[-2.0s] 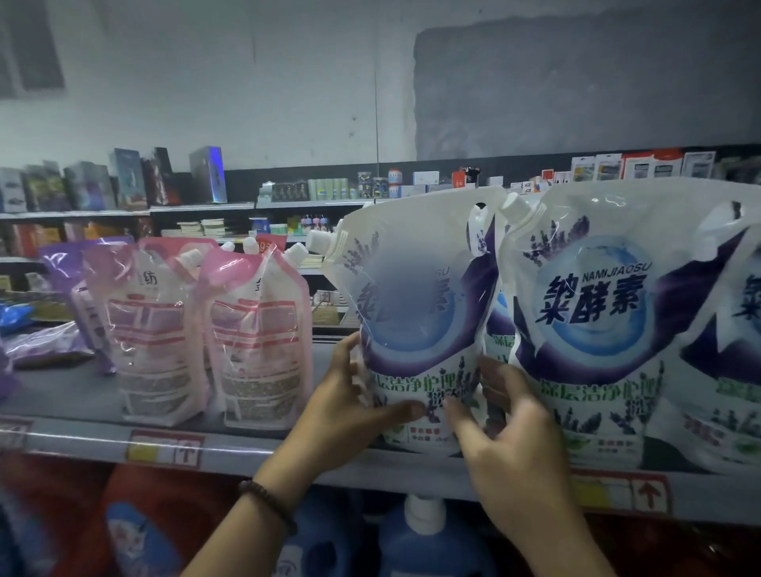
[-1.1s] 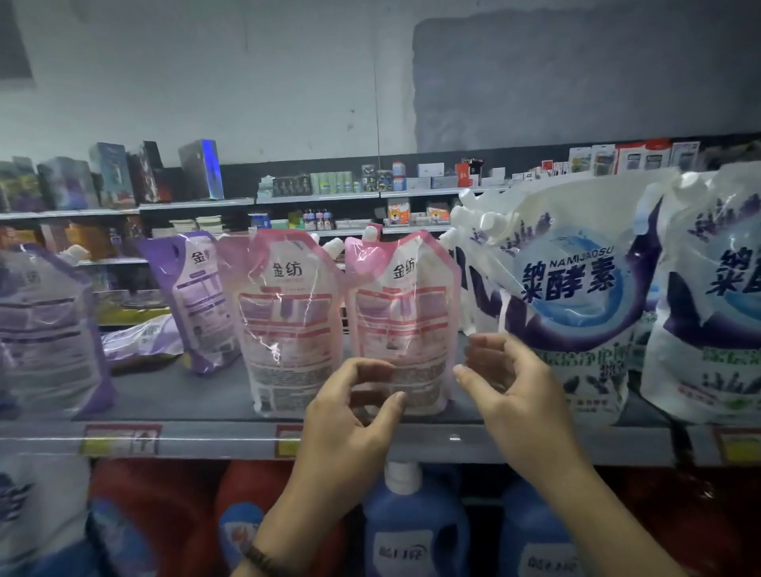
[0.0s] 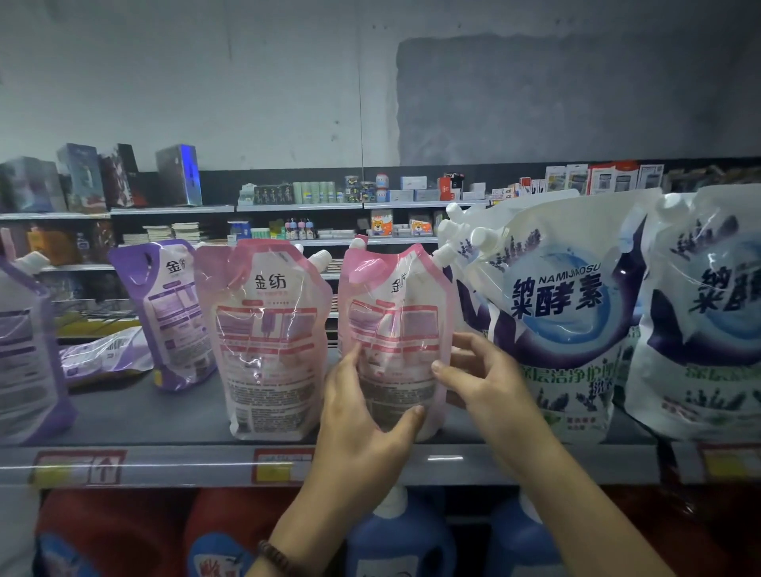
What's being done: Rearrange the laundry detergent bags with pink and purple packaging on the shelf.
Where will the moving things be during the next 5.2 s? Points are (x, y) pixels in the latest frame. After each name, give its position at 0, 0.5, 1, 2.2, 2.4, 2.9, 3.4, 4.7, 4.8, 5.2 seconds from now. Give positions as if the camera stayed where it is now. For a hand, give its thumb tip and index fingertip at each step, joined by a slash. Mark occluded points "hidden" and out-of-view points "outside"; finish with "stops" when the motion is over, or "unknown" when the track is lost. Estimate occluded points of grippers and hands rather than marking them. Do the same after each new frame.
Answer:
pink Comfort pouch: (396, 339) (406, 335) (412, 334) (395, 341) stops
pink Comfort pouch: (357, 250) (357, 250) (357, 250) (357, 250) (357, 250) (357, 250) (357, 250) (357, 250) (357, 263) (352, 265)
left hand: (425, 407)/(365, 336) (455, 410)/(403, 329) (425, 412)/(393, 350) (361, 389)/(387, 372) (357, 382)/(378, 367) (348, 381)/(363, 379) (326, 366)/(336, 374) (383, 229)/(358, 232) (373, 243)/(358, 246) (344, 249)/(344, 252)
right hand: (436, 364)/(433, 341) (429, 385)/(419, 360) (415, 421)/(397, 371) (428, 364)/(425, 344) (427, 371)/(435, 342) (428, 378)/(440, 351) (462, 304)/(463, 296) (394, 214)/(395, 217) (387, 217)/(382, 217) (382, 249)/(358, 239)

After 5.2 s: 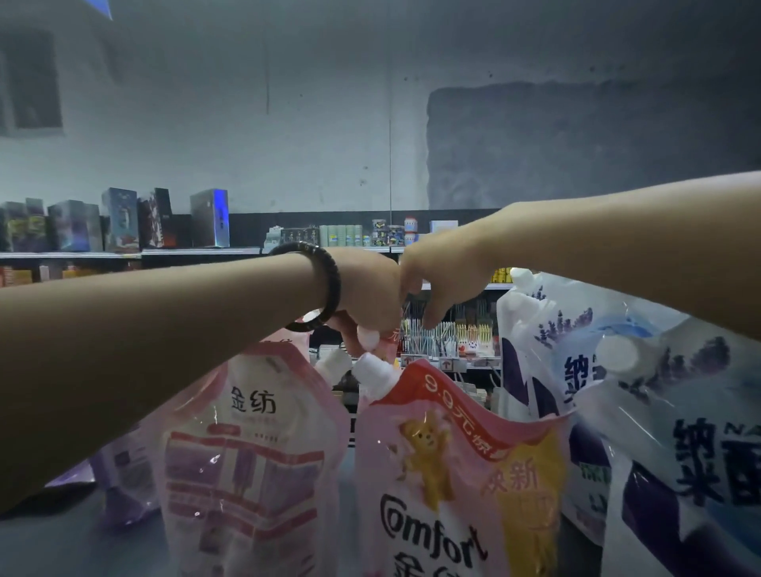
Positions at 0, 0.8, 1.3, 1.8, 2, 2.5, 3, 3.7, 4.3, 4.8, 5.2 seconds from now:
pink Comfort pouch: (380, 345) (420, 350) (471, 364) (481, 360) (480, 357) (481, 360) (253, 505) stops
pink Comfort pouch: (250, 464) (250, 464) (250, 464) (250, 464) (250, 464) (250, 464) (250, 464) (250, 464) (250, 464) (242, 482) (249, 482)
left hand: (370, 328)/(370, 332) (398, 325)/(393, 331) (434, 332)/(431, 337) (433, 335)/(432, 340) (432, 334)/(429, 340) (451, 334)/(439, 340) (399, 286)/(388, 299) (183, 343)/(181, 357) (127, 559)/(123, 532) outside/(175, 521) outside/(191, 546)
right hand: (423, 328)/(390, 311) (434, 333)/(448, 334) (477, 337)/(494, 336) (477, 333)/(498, 337) (474, 333)/(490, 341) (484, 339)/(497, 347) (427, 273)/(448, 294) (251, 336)/(265, 361) (235, 559)/(254, 542) outside/(256, 549) (260, 570)/(259, 557)

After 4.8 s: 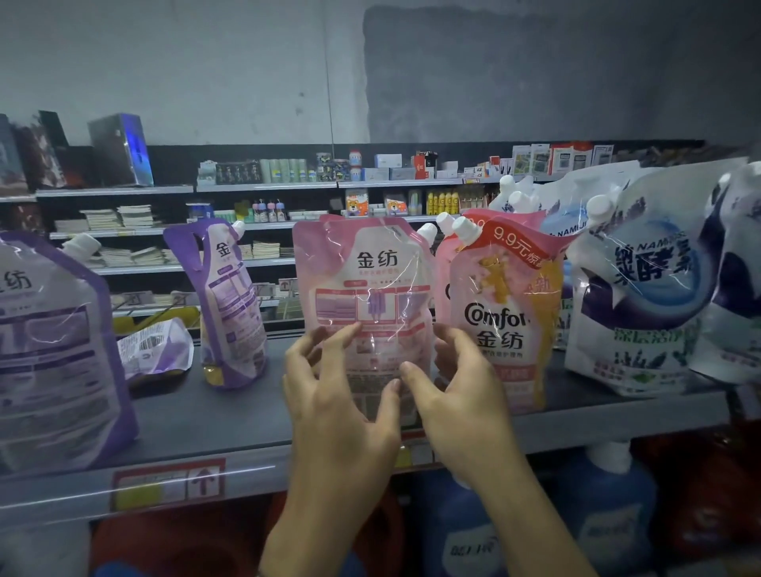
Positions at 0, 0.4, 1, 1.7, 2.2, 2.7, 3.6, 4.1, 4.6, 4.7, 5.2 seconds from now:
pink Comfort pouch: (369, 319) (368, 322) (363, 323) (336, 323) (346, 331) (369, 323) (372, 324) (376, 326) (375, 326) (375, 325) (379, 338)
left hand: (395, 383)/(362, 325) (403, 404)/(369, 342) (405, 404)/(354, 328) (395, 374)/(346, 358) (386, 349)/(339, 324) (367, 348)/(355, 316) (353, 328)/(368, 313) (352, 331)/(377, 324) (347, 329)/(373, 330) (346, 329)/(369, 330) (294, 223)/(323, 253)
right hand: (402, 360)/(415, 333) (406, 353)/(411, 341) (381, 372)/(402, 353) (368, 375)/(373, 385) (369, 383)/(355, 367) (389, 371)/(385, 339) (416, 377)/(419, 336) (435, 375)/(448, 338) (427, 378)/(431, 348) (432, 374)/(436, 344) (451, 226)/(451, 227)

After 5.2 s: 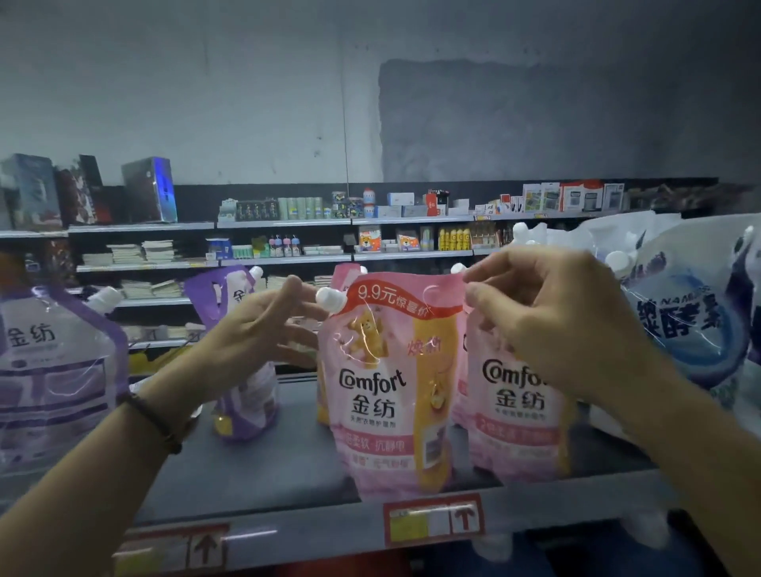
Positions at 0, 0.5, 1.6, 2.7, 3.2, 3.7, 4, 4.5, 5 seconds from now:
pink Comfort pouch: (342, 280) (342, 280) (344, 285) (376, 272) (397, 270) (398, 272) (392, 272) (340, 325) (340, 325)
left hand: (313, 282)/(338, 305) (321, 251)/(347, 247) (331, 278)/(344, 279) (342, 264)/(345, 277) (353, 264)/(357, 282) (357, 272)/(356, 291) (359, 270)/(353, 290) (331, 245)/(329, 255) (282, 315)/(285, 325)
right hand: (468, 286)/(468, 287) (398, 226)/(409, 241) (322, 272)/(346, 284) (412, 266)/(423, 267) (423, 269)/(432, 266) (425, 270)/(437, 271) (428, 271)/(437, 273) (399, 230)/(413, 240) (315, 254)/(328, 277)

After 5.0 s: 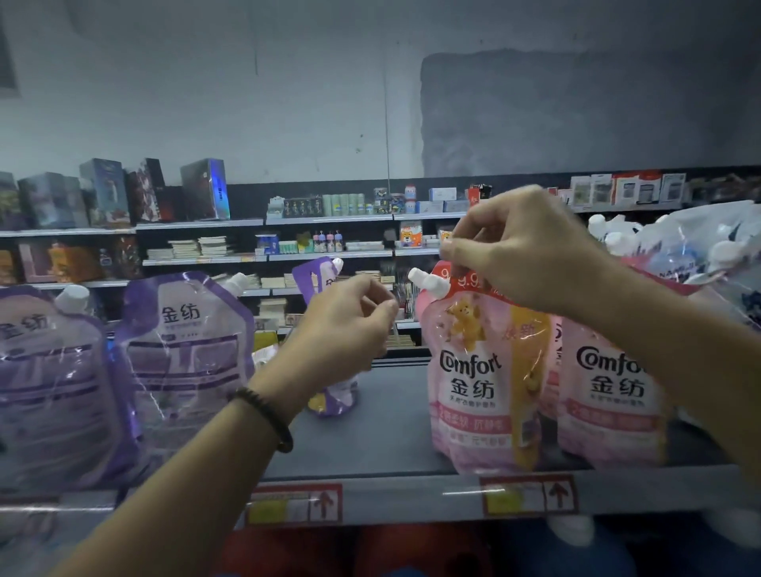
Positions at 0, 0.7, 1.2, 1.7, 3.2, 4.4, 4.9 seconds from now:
purple Comfort pouch: (323, 292) (323, 292) (322, 326) (326, 330) (351, 337) (344, 342) (334, 345)
left hand: (392, 300)/(394, 309) (321, 400)/(317, 361) (325, 410)/(323, 354) (331, 414)/(339, 357) (344, 341)/(324, 342) (336, 382)/(332, 344) (250, 432)/(251, 395)
right hand: (440, 243)/(453, 264) (336, 408)/(340, 387) (315, 386)/(342, 354) (317, 370)/(341, 353) (366, 372)/(382, 358) (330, 390)/(366, 357) (257, 402)/(265, 382)

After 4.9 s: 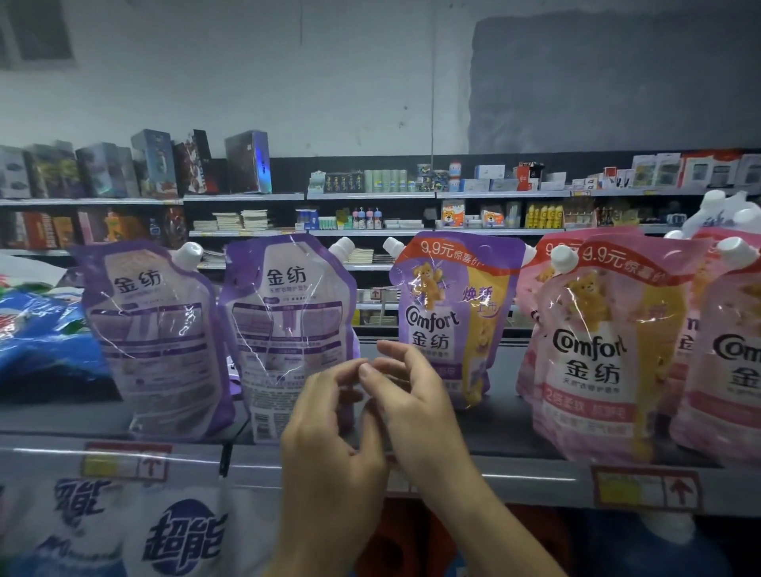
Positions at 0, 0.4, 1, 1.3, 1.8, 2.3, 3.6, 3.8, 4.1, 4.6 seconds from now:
purple Comfort pouch: (289, 333) (292, 337) (298, 334) (306, 333) (300, 332) (319, 339) (327, 339) (343, 340) (378, 339) (437, 342)
left hand: (364, 400)/(372, 362) (324, 413)/(259, 358) (351, 408)/(274, 341) (351, 407)/(289, 340) (326, 381)/(299, 364) (319, 398)/(304, 362) (328, 395)/(313, 357) (340, 396)/(329, 359) (372, 396)/(363, 359) (426, 400)/(416, 358)
right hand: (364, 370)/(371, 351) (323, 372)/(328, 341) (335, 371)/(316, 353) (326, 366)/(305, 369) (300, 395)/(302, 373) (341, 351)/(344, 330) (382, 348)/(377, 348) (402, 344)/(398, 350) (442, 344)/(438, 347) (499, 354)/(495, 342)

